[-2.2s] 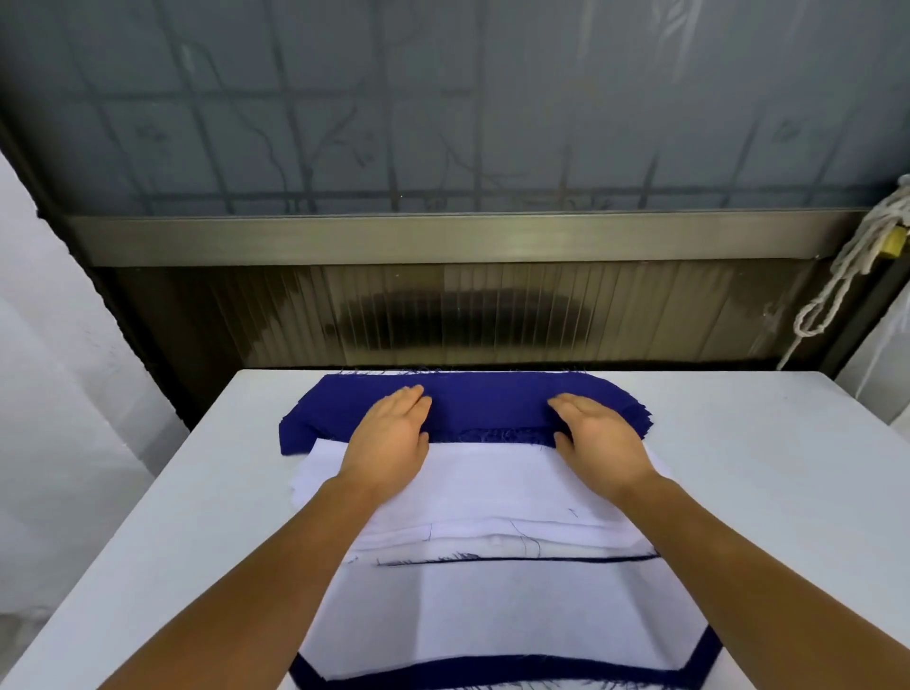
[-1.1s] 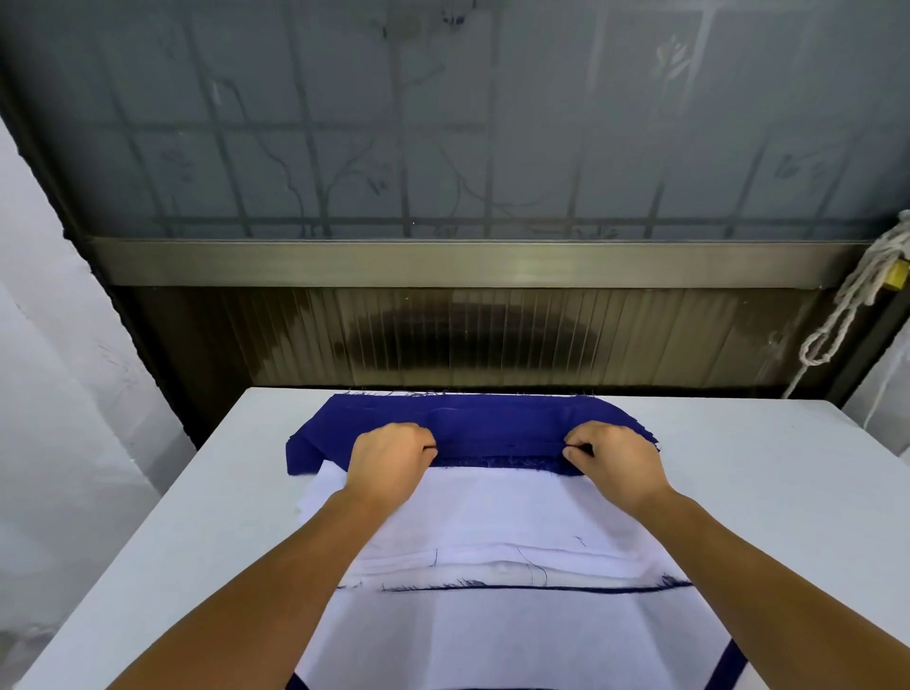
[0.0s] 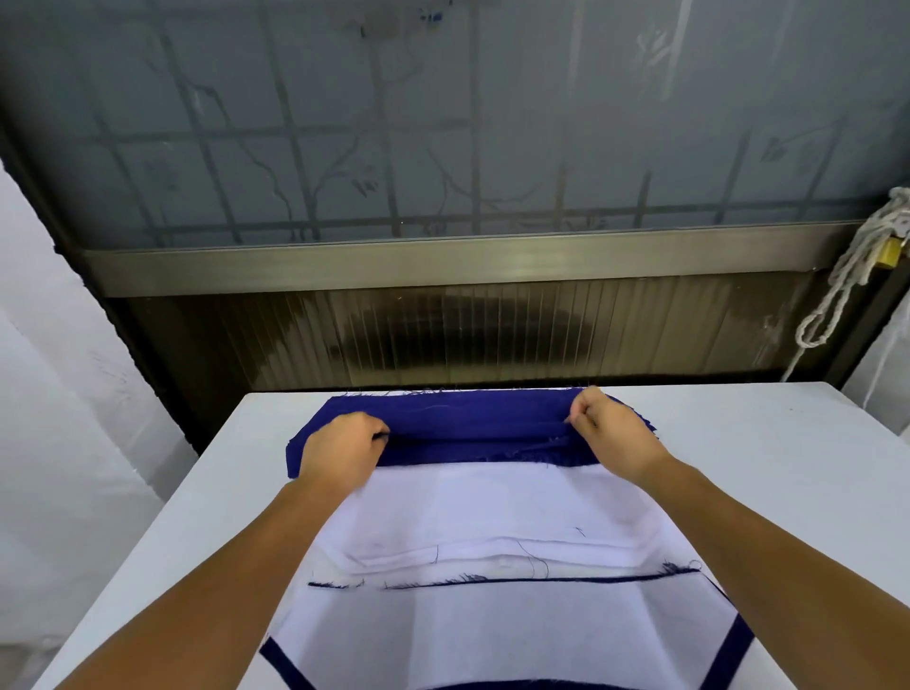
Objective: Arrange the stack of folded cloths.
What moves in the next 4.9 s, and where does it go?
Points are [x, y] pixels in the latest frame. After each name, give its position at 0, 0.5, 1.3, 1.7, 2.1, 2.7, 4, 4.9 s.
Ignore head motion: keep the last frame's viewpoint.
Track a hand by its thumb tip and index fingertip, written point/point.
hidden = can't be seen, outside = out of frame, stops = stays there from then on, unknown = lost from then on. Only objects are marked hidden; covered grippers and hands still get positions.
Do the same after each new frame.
dark blue cloth piece: [476, 423] [471, 473] [471, 442] [480, 536] [465, 589] [485, 550] [489, 660] [494, 689]
dark blue cloth piece: hidden hidden [470, 485] [470, 485] [470, 485] [470, 485] [470, 485] [463, 468]
left hand: [379, 427]/[388, 424] [361, 495]/[375, 485] [404, 477]/[397, 478] [372, 525]/[383, 528] [361, 545]/[345, 569] [366, 568]/[376, 559] outside/[376, 685] [496, 535]/[498, 483]
right hand: [580, 412]/[578, 421] [616, 492]/[605, 490] [612, 428]/[599, 412] [631, 518]/[608, 521] [586, 557]/[577, 570] [674, 555]/[643, 536] [672, 650]/[648, 639] [544, 519]/[541, 483]

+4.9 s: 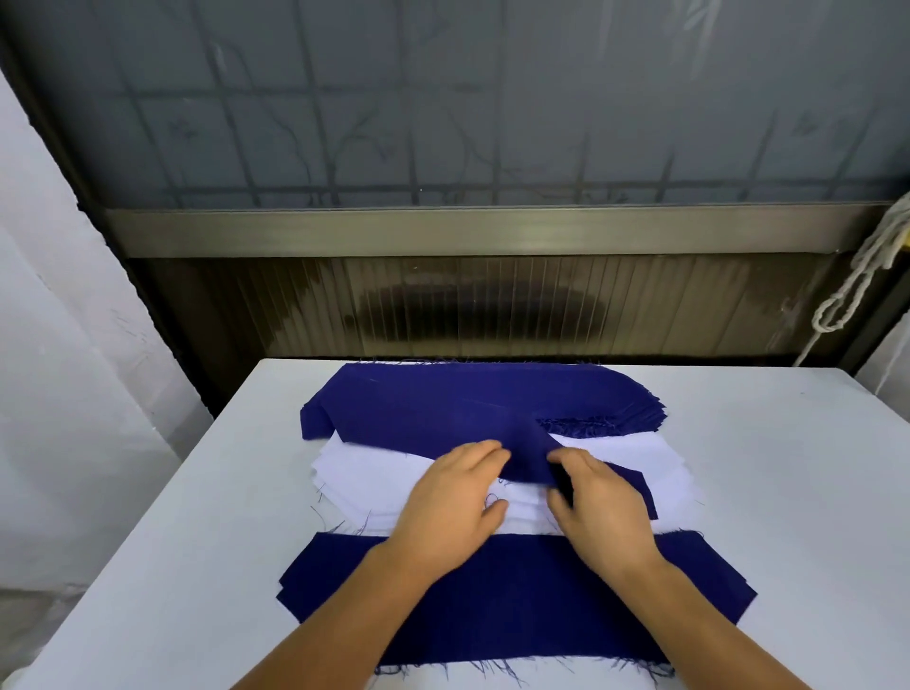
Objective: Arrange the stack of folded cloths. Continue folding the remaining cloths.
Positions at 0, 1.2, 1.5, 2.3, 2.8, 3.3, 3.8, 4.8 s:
dark blue cloth piece: [476, 430] [503, 561] [505, 481] [508, 581] [508, 584] [509, 586] [519, 600] [519, 600]
thin white cloth piece: [391, 474] [391, 474] [391, 474] [391, 474] [391, 474] [391, 474] [391, 474] [501, 473]
left hand: [505, 497]/[508, 448] [363, 545]/[380, 540] [361, 484]/[369, 485] [374, 594]/[385, 616] [373, 598]/[391, 617] [396, 652]/[399, 625] [349, 552]/[351, 561] [450, 500]/[452, 504]
right hand: [552, 485]/[550, 452] [645, 536]/[641, 545] [659, 477]/[644, 479] [738, 650]/[675, 576] [751, 656]/[690, 593] [703, 577]/[660, 578] [669, 570]/[669, 558] [593, 501]/[587, 497]

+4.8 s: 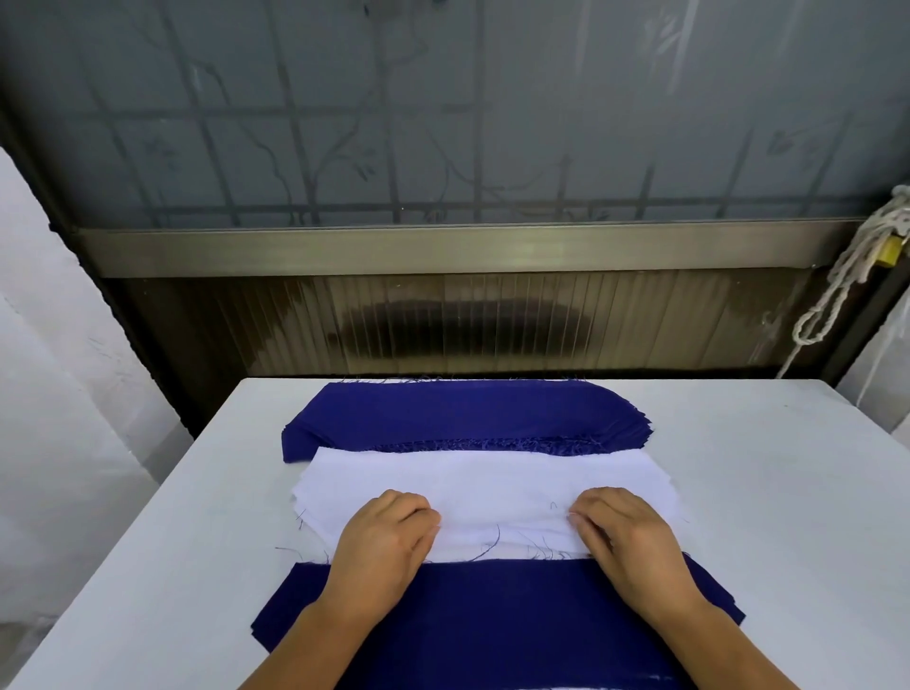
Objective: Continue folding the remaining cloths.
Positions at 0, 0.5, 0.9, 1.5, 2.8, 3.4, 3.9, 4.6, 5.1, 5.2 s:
thin white cloth piece: [486, 495] [486, 505] [489, 580] [493, 607] [497, 615] [497, 615] [497, 615] [497, 615] hidden hidden
thin white cloth piece: hidden hidden [485, 493] [485, 493] [485, 493] [488, 497] [491, 533] [489, 555] [492, 618] [493, 618]
left hand: [433, 525]/[436, 529] [409, 544]/[407, 546] [377, 553]/[381, 562] [341, 641]/[366, 658] [437, 527]/[439, 491] [422, 525]/[427, 529] [381, 547]/[385, 549] [343, 566]/[355, 562] [354, 640]/[372, 651] [355, 641]/[373, 650]
right hand: [580, 522]/[573, 519] [600, 542]/[595, 546] [618, 540]/[614, 555] [656, 605]/[632, 620] [577, 534]/[563, 500] [583, 531]/[576, 524] [620, 547]/[612, 557] [647, 559]/[631, 561] [650, 614]/[626, 621] [651, 615]/[629, 626]

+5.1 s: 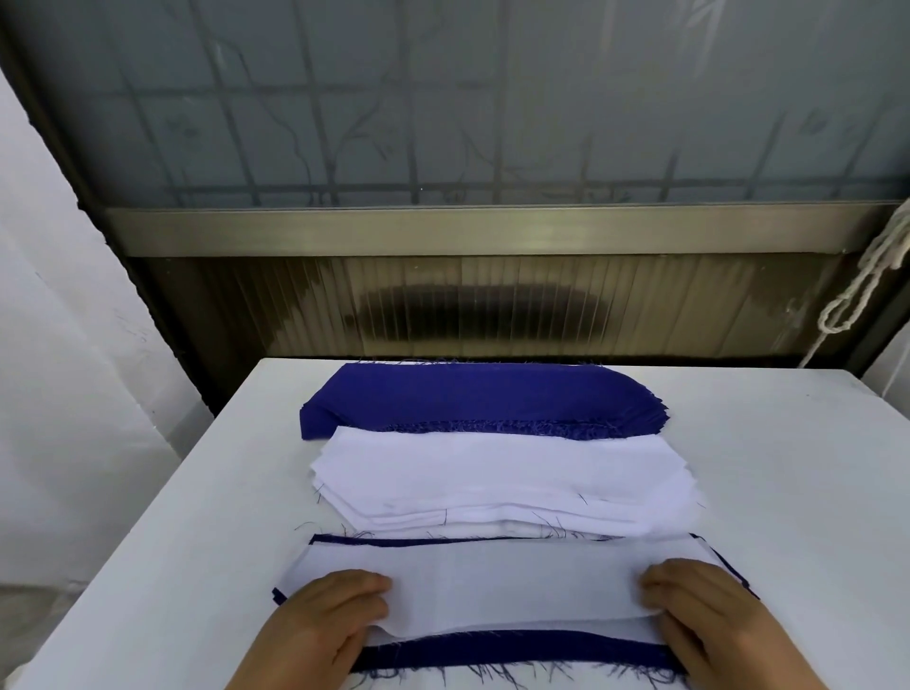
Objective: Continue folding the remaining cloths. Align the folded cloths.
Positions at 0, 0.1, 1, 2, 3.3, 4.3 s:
thin white cloth piece: [509, 586] [511, 586] [509, 567] stops
dark blue cloth piece: [486, 394] [486, 394] [486, 394] [495, 392] [505, 601] [507, 575]
left hand: [373, 606]/[389, 618] [374, 606]/[390, 617] [380, 501]/[363, 522] [405, 452]/[422, 447] [384, 606]/[396, 600] [369, 596]/[384, 615]
right hand: [664, 592]/[639, 599] [665, 593]/[642, 604] [645, 520]/[660, 532] [584, 412]/[575, 421] [628, 603]/[631, 620] [679, 587]/[662, 595]

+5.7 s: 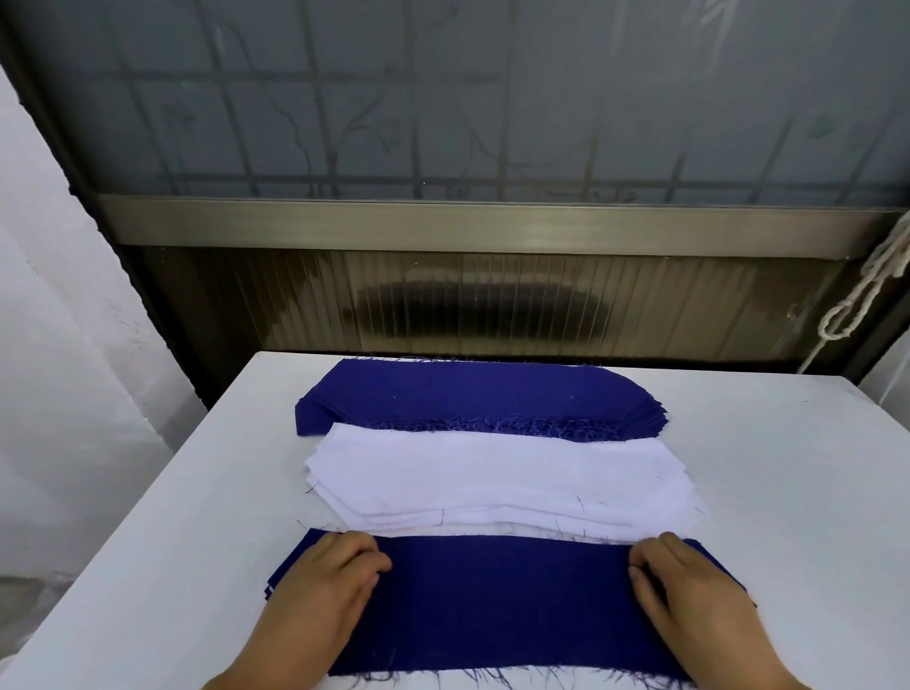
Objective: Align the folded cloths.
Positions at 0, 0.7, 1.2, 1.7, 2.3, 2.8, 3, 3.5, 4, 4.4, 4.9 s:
dark blue cloth piece: [506, 600] [508, 652] stops
thin white cloth piece: [496, 474] [496, 474] [500, 474] [501, 470] [506, 598] [504, 595] [505, 597] [512, 602] stops
left hand: [376, 563]/[388, 573] [427, 493]/[432, 457] [418, 516]/[423, 512] [407, 492]/[415, 496] [395, 619]/[397, 628] [394, 624]/[397, 629] [399, 623]/[403, 628] [369, 568]/[347, 601] [442, 505]/[445, 469] [441, 494]/[443, 491] [436, 501]/[438, 505]
right hand: [642, 600]/[644, 591] [603, 518]/[593, 475] [622, 522]/[614, 509] [622, 511]/[613, 510] [639, 617]/[622, 615] [669, 599]/[642, 615] [644, 626]/[650, 625] [673, 573]/[677, 584] [596, 513]/[580, 484] [601, 507]/[591, 498] [604, 493]/[594, 503]

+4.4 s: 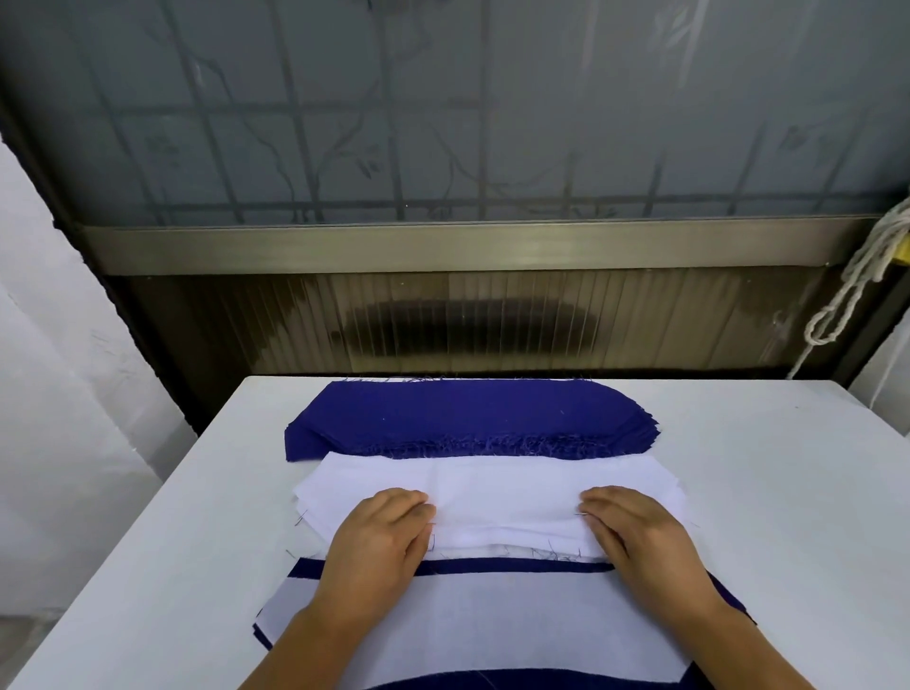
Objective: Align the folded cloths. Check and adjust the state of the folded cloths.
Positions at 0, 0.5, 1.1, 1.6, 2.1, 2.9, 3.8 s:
thin white cloth piece: [492, 497] [493, 499] [495, 493] [500, 589] [502, 600] [504, 620] [504, 624]
left hand: [431, 519]/[434, 514] [427, 525]/[429, 530] [394, 494]/[398, 510] [377, 554]/[389, 558] [343, 625]/[385, 613] [287, 638]/[335, 610] [362, 604]/[352, 626]
right hand: [594, 525]/[584, 516] [597, 510]/[586, 522] [596, 487]/[591, 494] [629, 549]/[620, 557] [654, 605]/[634, 619] [658, 629]/[634, 642] [672, 570]/[684, 599]

